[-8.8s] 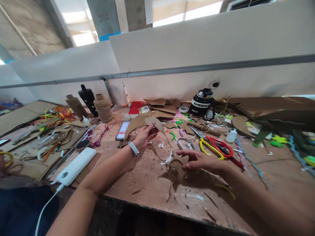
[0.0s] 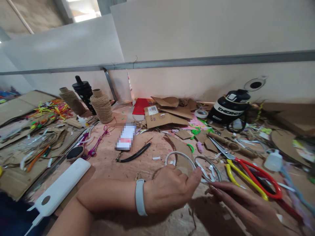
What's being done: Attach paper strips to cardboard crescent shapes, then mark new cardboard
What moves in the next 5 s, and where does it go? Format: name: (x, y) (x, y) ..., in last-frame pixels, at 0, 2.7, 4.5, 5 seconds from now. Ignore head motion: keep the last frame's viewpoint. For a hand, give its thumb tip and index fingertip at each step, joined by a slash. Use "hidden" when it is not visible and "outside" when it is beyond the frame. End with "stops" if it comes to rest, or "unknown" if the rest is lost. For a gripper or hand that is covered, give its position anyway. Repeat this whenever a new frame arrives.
red and yellow scissors: (244, 171) hidden (214, 192) (218, 190)
thin white tape roll: (180, 165) (173, 147) (165, 136) (164, 136)
short white paper tape strip: hidden (195, 143) (180, 158) (183, 149)
left hand: (191, 186)/(199, 173) (191, 151)/(187, 148) (181, 149)/(177, 155) (189, 151)/(190, 151)

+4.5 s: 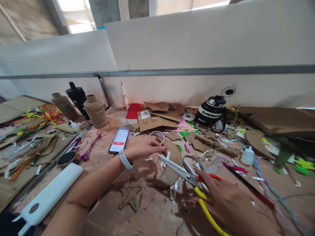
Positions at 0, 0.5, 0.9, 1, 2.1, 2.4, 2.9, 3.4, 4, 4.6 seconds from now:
red and yellow scissors: (197, 184) (201, 183) (222, 164) (222, 164) (228, 173) stops
short white paper tape strip: (168, 156) (169, 147) (170, 140) (174, 144) (179, 172) (176, 174) (176, 172) stops
left hand: (167, 147)/(165, 154) (172, 148)/(174, 148) (164, 135)/(172, 139) (165, 135)/(174, 140) (173, 171)/(178, 167) (169, 174)/(173, 169) (169, 174)/(175, 169) (167, 180)/(176, 173) (167, 180)/(174, 170) (166, 179)/(173, 170)
right hand: (194, 192)/(195, 171) (199, 190)/(199, 172) (223, 165)/(230, 168) (220, 164)/(221, 162) (184, 177)/(184, 179) (180, 176)/(182, 180) (180, 176)/(183, 180) (179, 173)/(181, 178) (182, 170)/(184, 174) (181, 171)/(183, 175)

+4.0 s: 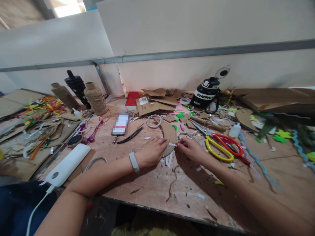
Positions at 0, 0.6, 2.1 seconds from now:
left hand: (164, 151)/(170, 143) (164, 151)/(170, 144) (172, 158)/(171, 147)

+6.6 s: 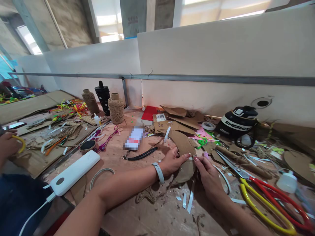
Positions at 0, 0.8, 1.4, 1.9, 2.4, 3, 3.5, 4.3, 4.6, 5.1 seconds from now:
cardboard crescent: (186, 153) (191, 154) (188, 154) (192, 152) (192, 151) (193, 152) (193, 154) (194, 157) stops
thin white tape roll: (167, 135) (170, 136) (169, 136) (173, 134) (175, 132) (176, 134) stops
short white paper tape strip: (190, 159) (194, 160) (191, 161) (195, 160) (196, 159) (198, 160) (198, 161) stops
left hand: (193, 155)/(192, 152) (200, 156)/(196, 156) (192, 154)/(193, 154) (196, 155)/(196, 152) (196, 155)/(197, 153) (198, 154)/(199, 151) (201, 155)/(201, 155) (200, 155)/(201, 158) (203, 159)/(202, 159) (202, 159)/(202, 158)
right hand: (193, 158)/(192, 163) (198, 158)/(193, 159) (194, 159)/(189, 161) (199, 157)/(193, 157) (199, 157)/(192, 157) (201, 157)/(194, 157) (201, 158)/(195, 157) (199, 162)/(195, 162) stops

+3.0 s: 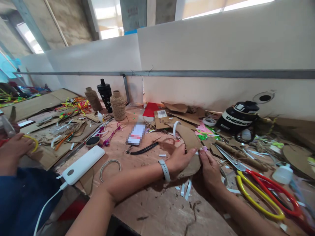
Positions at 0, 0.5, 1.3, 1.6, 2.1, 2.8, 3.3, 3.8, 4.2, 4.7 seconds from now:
left hand: (197, 149)/(198, 146) (199, 149)/(200, 149) (198, 149)/(200, 152) (200, 153)/(200, 153) (199, 153)/(201, 152) (200, 151)/(201, 150) (198, 148)/(200, 151) stops
right hand: (199, 151)/(193, 151) (200, 152)/(194, 152) (198, 155)/(193, 156) (198, 156)/(194, 159) (198, 155)/(194, 157) (198, 155)/(192, 157) (199, 154)/(193, 158) (200, 153)/(192, 157) (205, 152)/(193, 157) (199, 153)/(196, 161)

